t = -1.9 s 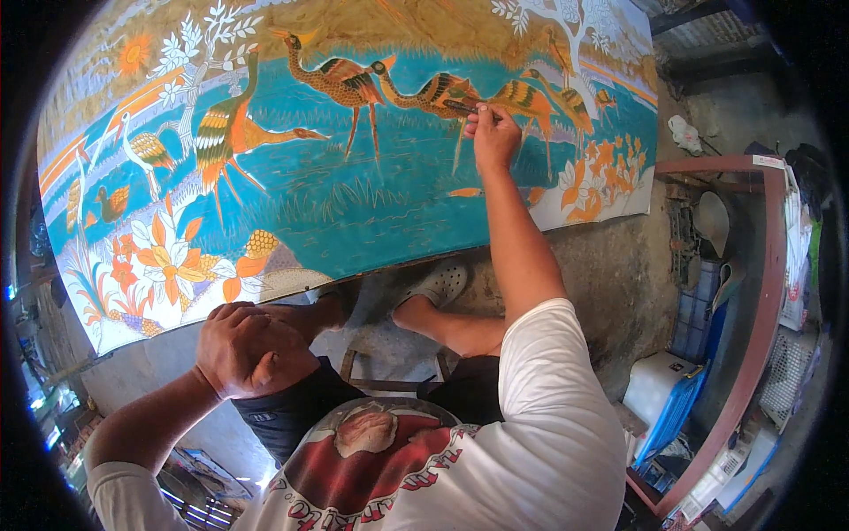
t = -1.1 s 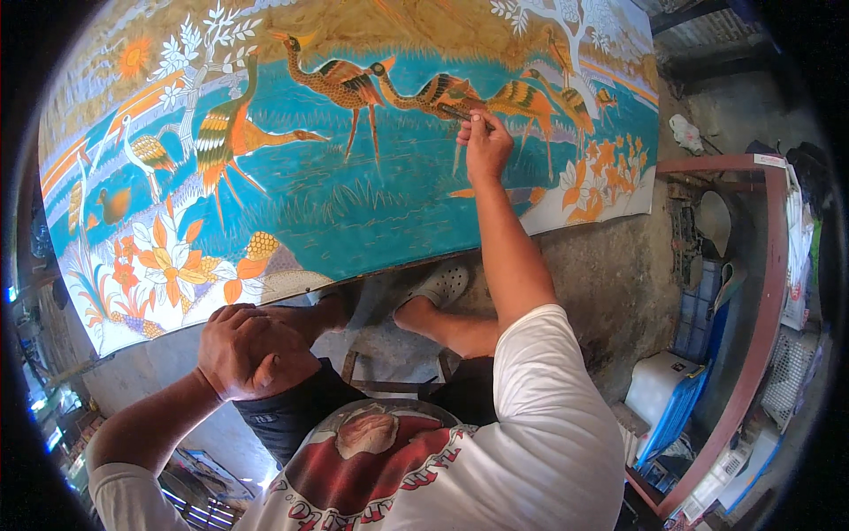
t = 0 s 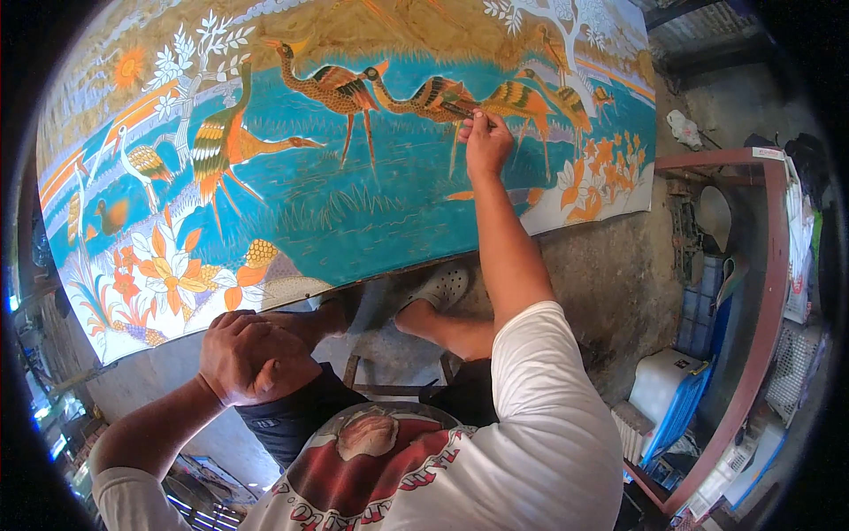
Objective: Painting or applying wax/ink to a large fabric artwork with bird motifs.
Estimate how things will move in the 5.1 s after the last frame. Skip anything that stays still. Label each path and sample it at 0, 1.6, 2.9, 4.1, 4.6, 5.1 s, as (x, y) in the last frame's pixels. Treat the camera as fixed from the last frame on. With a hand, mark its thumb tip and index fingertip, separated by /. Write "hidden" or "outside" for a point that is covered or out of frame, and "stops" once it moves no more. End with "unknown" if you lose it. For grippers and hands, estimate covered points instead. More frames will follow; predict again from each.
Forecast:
dark wax brush: (463, 113) (601, 300) (633, 359) (458, 111) stops
left hand: (280, 369)/(267, 330) (291, 344)/(280, 321) (295, 350)/(281, 332) (274, 359)/(264, 333) stops
right hand: (479, 112)/(474, 111) (617, 313)/(611, 306) (636, 379)/(632, 370) (466, 116)/(464, 109) stops

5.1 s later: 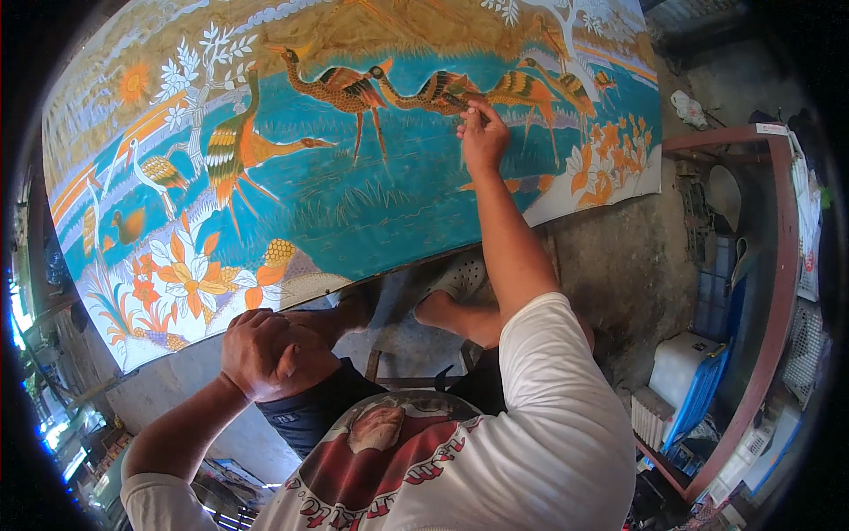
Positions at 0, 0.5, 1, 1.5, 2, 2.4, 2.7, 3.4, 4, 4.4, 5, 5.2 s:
dark wax brush: (464, 106) (461, 109) (467, 114) (501, 103) (466, 136) (526, 202) (629, 297) (587, 389) (625, 392) (684, 302) (526, 98) (495, 84)
left hand: (296, 353)/(285, 328) (296, 354)/(285, 327) (298, 354)/(288, 328) (296, 353)/(287, 328) (298, 349)/(289, 329) (309, 332)/(299, 321) (322, 325)/(304, 304) (301, 316)/(285, 287) (310, 353)/(287, 338) (374, 364)/(340, 347) (443, 338)/(407, 335) (441, 348)/(403, 336)
right hand: (473, 109)/(469, 104) (471, 108)/(467, 105) (484, 114)/(478, 110) (518, 109)/(513, 102) (495, 145)/(488, 139) (566, 215)/(550, 207) (648, 317)/(640, 305) (582, 391)/(583, 387) (626, 407)/(624, 401) (690, 331)/(687, 318) (567, 117)/(551, 109) (525, 89)/(516, 86)

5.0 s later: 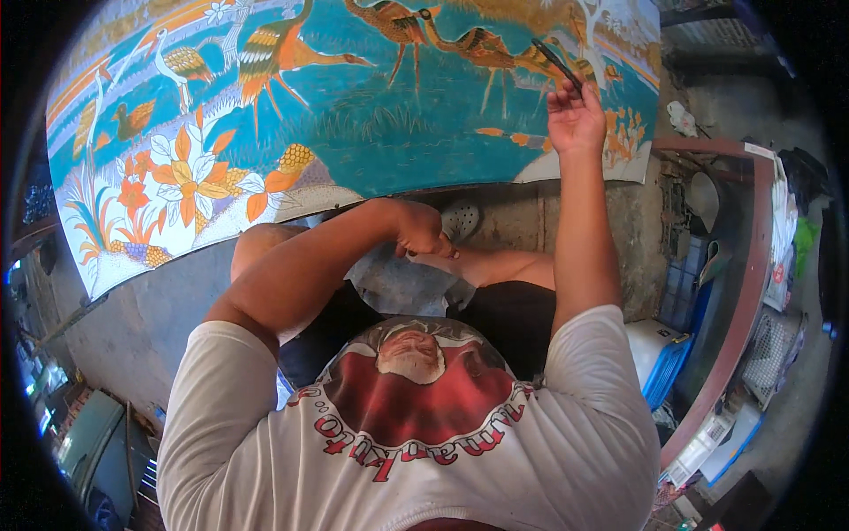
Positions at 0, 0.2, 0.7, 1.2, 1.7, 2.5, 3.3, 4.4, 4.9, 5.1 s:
dark wax brush: (557, 64) (529, 49) (501, 44) (511, 46) (513, 44) (513, 47) (611, 297) (592, 344) (564, 108) (489, 46)
left hand: (454, 259)/(414, 257) (451, 269)/(410, 257) (458, 280)/(421, 264) (458, 284)/(421, 267) (458, 285)/(422, 266) (456, 287)/(421, 267) (440, 258)/(408, 255) (340, 248)/(307, 230) (420, 241)/(379, 235) (437, 227)/(396, 232)
right hand: (589, 87)/(576, 77) (555, 58)/(546, 54) (515, 44)/(511, 42) (525, 47)/(521, 44) (525, 49)/(522, 45) (525, 51)/(521, 47) (623, 306)/(617, 302) (596, 361)/(593, 353) (594, 141)/(586, 124) (513, 57)/(507, 49)

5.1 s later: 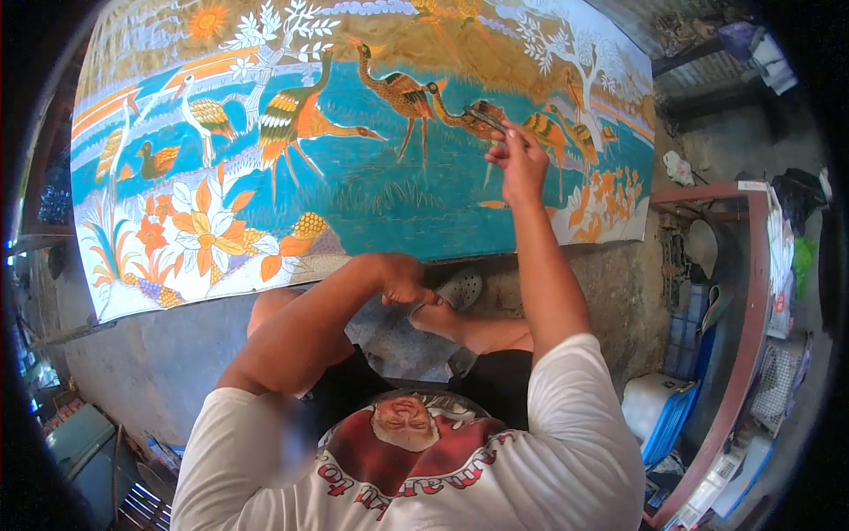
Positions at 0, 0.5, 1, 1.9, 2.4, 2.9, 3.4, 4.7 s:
dark wax brush: (491, 122) (459, 106) (456, 106) (458, 117) (461, 123) (465, 129) (530, 194) hidden
left hand: (441, 299)/(402, 302) (445, 319)/(413, 309) (450, 322)/(413, 310) (451, 322)/(415, 312) (451, 323)/(413, 311) (450, 323)/(415, 312) (444, 304)/(406, 305) (398, 310)/(383, 300)
right hand: (513, 132)/(508, 124) (469, 109)/(467, 103) (467, 108)/(463, 103) (468, 119)/(464, 114) (471, 126)/(467, 120) (476, 131)/(471, 125) (556, 207)/(551, 199) (582, 433)/(581, 429)

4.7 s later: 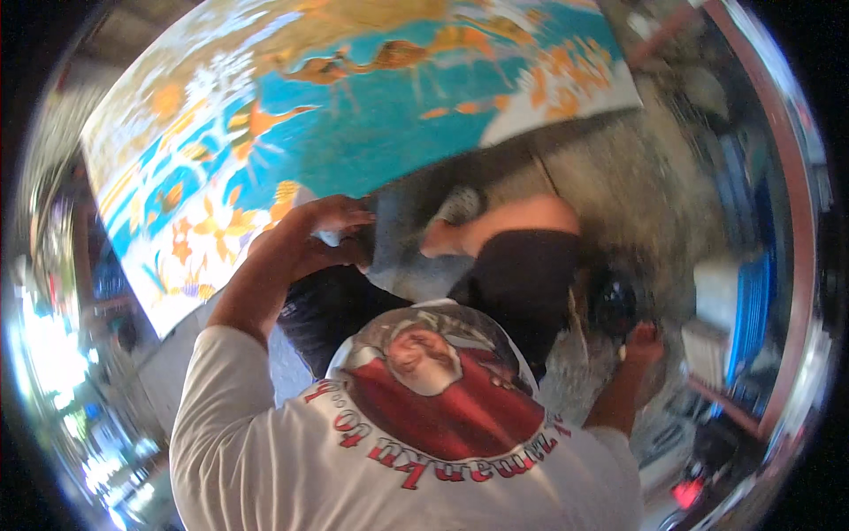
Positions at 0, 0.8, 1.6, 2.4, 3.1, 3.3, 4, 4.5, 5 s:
dark wax brush: hidden (375, 57) (391, 67) (410, 53) (406, 56) (406, 56) (408, 61) (457, 85) (558, 159)
left hand: (370, 225)/(363, 226) (391, 206)/(372, 220) (398, 207)/(377, 217) (400, 210)/(379, 218) (402, 209)/(381, 217) (401, 206)/(381, 216) (401, 207)/(381, 215) (402, 201)/(382, 214) (388, 216)/(372, 226)
right hand: (650, 329)/(647, 325) (399, 49)/(393, 50) (404, 59)/(401, 59) (424, 49)/(421, 48) (415, 52)/(412, 51) (416, 51)/(412, 51) (421, 56)/(418, 55) (486, 83)/(480, 83) (649, 291)/(641, 285)

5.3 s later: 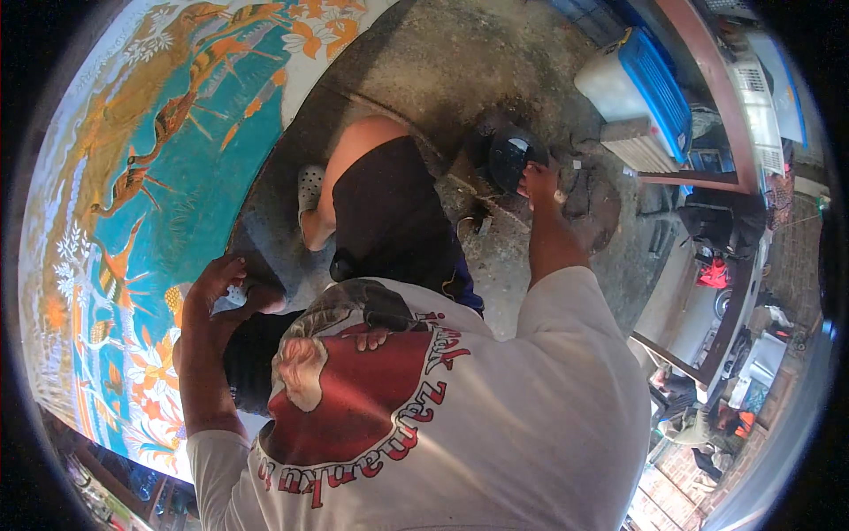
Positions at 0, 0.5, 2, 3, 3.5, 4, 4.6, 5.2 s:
dark wax brush: (433, 90) (538, 112) (144, 138) (145, 137) (250, 82) hidden hidden (183, 84)
left hand: (242, 260)/(243, 266) (259, 261)/(255, 252) (243, 256)/(246, 235) (248, 254)/(250, 238) (245, 239)/(250, 233) (247, 249)/(249, 241) (237, 274)/(238, 265) (246, 246)/(245, 244)
right hand: (538, 161)/(527, 164) (561, 123)/(549, 120) (150, 130)/(148, 129) (151, 130)/(149, 128) (269, 68)/(266, 68) (548, 150)/(540, 147) (556, 167)/(549, 163) (208, 67)/(202, 65)

